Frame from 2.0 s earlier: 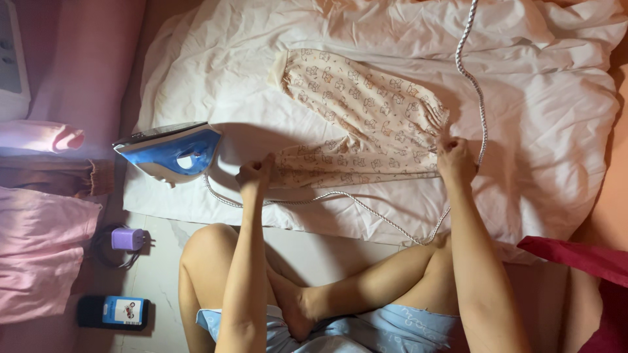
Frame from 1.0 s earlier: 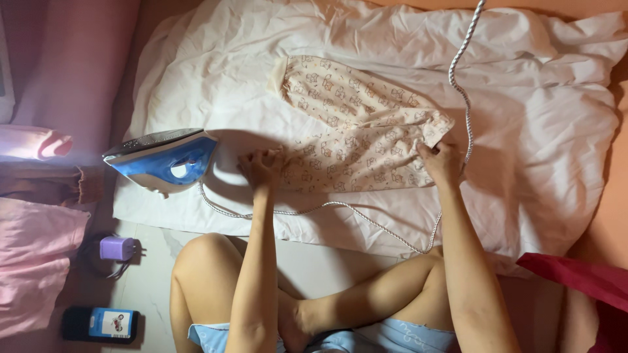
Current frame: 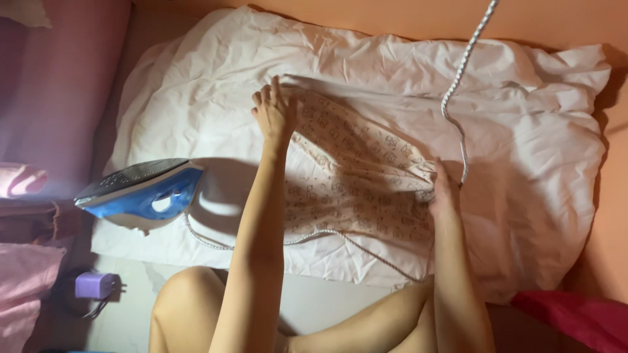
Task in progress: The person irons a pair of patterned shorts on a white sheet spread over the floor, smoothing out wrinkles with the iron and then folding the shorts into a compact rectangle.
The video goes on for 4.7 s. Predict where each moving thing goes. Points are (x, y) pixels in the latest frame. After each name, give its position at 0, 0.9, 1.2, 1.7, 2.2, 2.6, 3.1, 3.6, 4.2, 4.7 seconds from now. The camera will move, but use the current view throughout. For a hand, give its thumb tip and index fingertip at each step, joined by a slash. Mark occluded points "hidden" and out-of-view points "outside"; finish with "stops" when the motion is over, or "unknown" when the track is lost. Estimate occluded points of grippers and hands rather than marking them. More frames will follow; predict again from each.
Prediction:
cream patterned shorts: (363, 172) (366, 164) (361, 159) (367, 167) (369, 167) (370, 169) (366, 165) (369, 169) (377, 145) (371, 144)
left hand: (290, 99)/(275, 81) (264, 133)/(247, 120) (257, 185)/(229, 182) (243, 191)/(240, 190) (260, 221)/(255, 219) (261, 208)/(254, 207) (243, 195)/(238, 191) (295, 100)/(276, 93) (289, 103)/(264, 89) (264, 200)/(259, 199)
right hand: (439, 159)/(430, 165) (422, 173)/(426, 183) (406, 185)/(413, 192) (425, 193)/(434, 190) (434, 183)/(437, 189) (422, 177)/(432, 189) (425, 171)/(436, 179) (438, 145)/(443, 152) (446, 140)/(461, 139) (446, 183)/(451, 183)

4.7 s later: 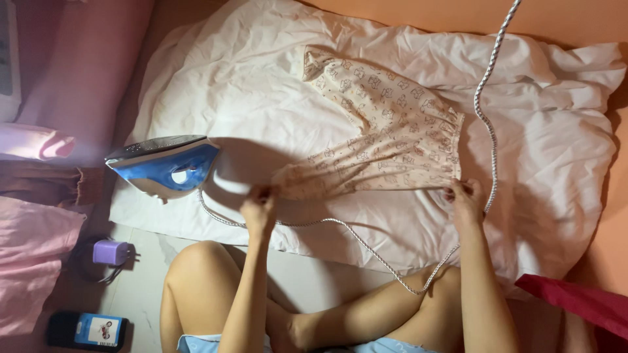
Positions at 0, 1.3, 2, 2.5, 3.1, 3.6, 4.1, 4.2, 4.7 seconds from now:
blue and white corded iron: (167, 167) (167, 167) (167, 167) (167, 167) (167, 167) (167, 167) (264, 158) (275, 177) (281, 177)
left hand: (277, 187)/(272, 186) (282, 152)/(271, 161) (261, 168)/(256, 182) (277, 182)/(269, 193) (226, 200)/(219, 211) (185, 180)/(154, 181) (268, 170)/(263, 155) (292, 186)/(304, 170) (295, 189)/(291, 173)
right hand: (454, 179)/(458, 180) (442, 149)/(444, 167) (445, 159)/(455, 171) (438, 198)/(453, 187) (372, 190)/(378, 167) (340, 202)/(346, 189) (349, 216)/(351, 208) (351, 216)/(348, 210) (348, 225)/(350, 214)

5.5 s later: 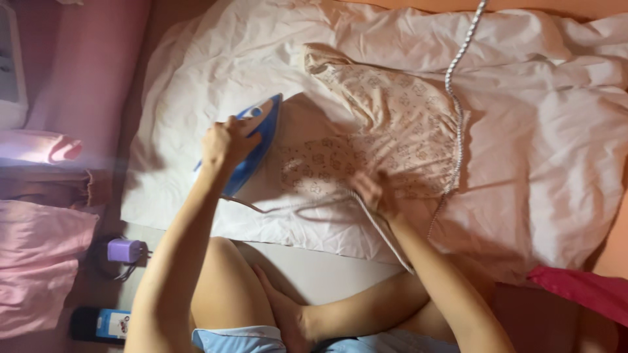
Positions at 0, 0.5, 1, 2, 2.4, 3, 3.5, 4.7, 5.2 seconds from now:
blue and white corded iron: (243, 142) (271, 172) (295, 167) (351, 156) (386, 157) (349, 158) (300, 164) (278, 167) (180, 130)
left hand: (258, 134)/(241, 125) (291, 181)/(297, 167) (316, 175)/(310, 160) (380, 165)/(374, 153) (412, 166)/(406, 156) (377, 157)/(384, 142) (320, 163)/(305, 154) (295, 160)/(293, 143) (183, 138)/(164, 138)
right hand: (349, 187)/(348, 174) (346, 135)/(350, 127) (439, 150)/(463, 129) (464, 176)/(463, 180) (464, 177)/(463, 180) (464, 176)/(464, 181) (464, 175)/(467, 177) (462, 173)/(467, 175) (342, 149)/(355, 124)

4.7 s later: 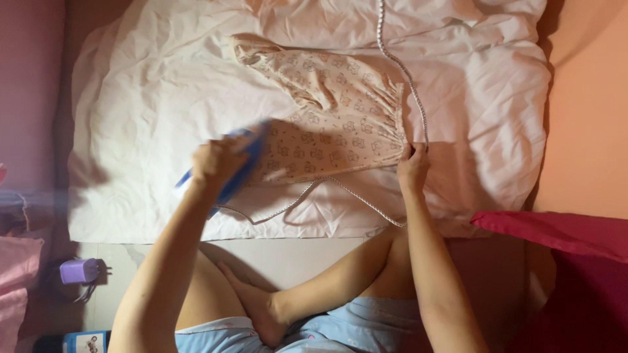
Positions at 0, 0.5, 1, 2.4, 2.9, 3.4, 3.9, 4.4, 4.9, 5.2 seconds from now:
cream patterned shorts: (336, 116) (331, 112) (331, 112) (292, 79) (352, 147) (318, 138) (327, 136) stops
blue and white corded iron: (228, 165) (109, 140) (71, 166) (98, 180) stops
left hand: (244, 156)/(240, 139) (119, 147)/(100, 151) (82, 172)/(77, 179) (298, 147)/(263, 122) (178, 146)/(173, 127) (205, 124)/(200, 124) (216, 115)/(207, 119) (208, 139)/(207, 149) (202, 143)/(199, 145) (194, 140)/(191, 143)
right hand: (407, 144)/(411, 145) (290, 139)/(297, 112) (284, 134)/(293, 105) (318, 114)/(292, 74) (485, 157)/(496, 145) (366, 93)/(370, 93) (375, 89)/(388, 92) (380, 114)/(390, 109) (379, 111)/(388, 111) (384, 104)/(389, 106)

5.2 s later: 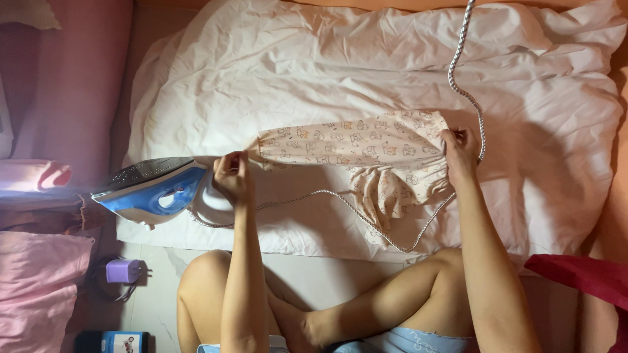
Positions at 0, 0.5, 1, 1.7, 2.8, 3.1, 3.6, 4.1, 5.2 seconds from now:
cream patterned shorts: (376, 155) (375, 169) (372, 163) (365, 185) (361, 155) (371, 160) (369, 162) (373, 158) (389, 170)
blue and white corded iron: (152, 191) (152, 191) (152, 191) (152, 191) (152, 191) (152, 191) (152, 191) (147, 197) (335, 155)
left hand: (244, 152)/(240, 155) (260, 162)/(252, 160) (249, 158)/(249, 162) (253, 157)/(253, 161) (271, 143)/(261, 141) (360, 213)/(353, 207) (356, 208)/(357, 200) (160, 217)/(112, 213) (366, 144)/(364, 125)
right hand: (444, 131)/(448, 133) (427, 134)/(436, 144) (429, 125)/(447, 113) (432, 172)/(440, 171) (405, 130)/(421, 124) (395, 199)/(376, 188) (417, 130)/(431, 127) (435, 124)/(441, 130) (446, 131)/(443, 134)

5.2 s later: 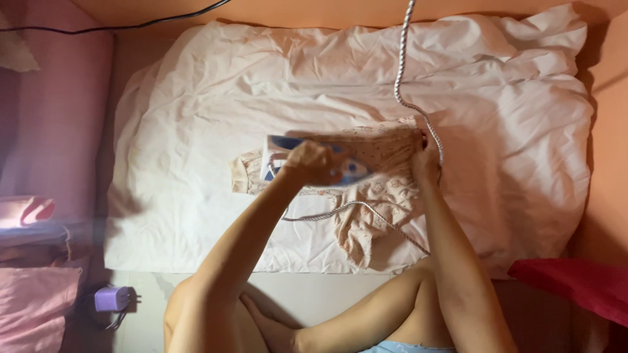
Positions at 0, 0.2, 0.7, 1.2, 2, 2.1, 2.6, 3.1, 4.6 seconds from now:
cream patterned shorts: (368, 172) (363, 169) (362, 186) (361, 175) (362, 177) (358, 178) (352, 179) (354, 173) (346, 180)
blue and white corded iron: (312, 162) (318, 152) (336, 163) (267, 178) (273, 178) (236, 193) (230, 193) (238, 198) (195, 210)
left hand: (340, 148)/(338, 130) (353, 139)/(345, 122) (365, 165)/(372, 148) (291, 168)/(278, 149) (300, 169)/(305, 155) (251, 188)/(259, 174) (240, 175)/(225, 159) (259, 195)/(258, 175) (201, 189)/(178, 185)
right hand: (417, 129)/(416, 132) (420, 128)/(416, 133) (411, 128)/(415, 132) (424, 123)/(427, 123) (421, 124)/(424, 122) (420, 125)/(422, 125) (414, 146)/(426, 154) (423, 161)/(431, 160) (350, 165)/(349, 148)

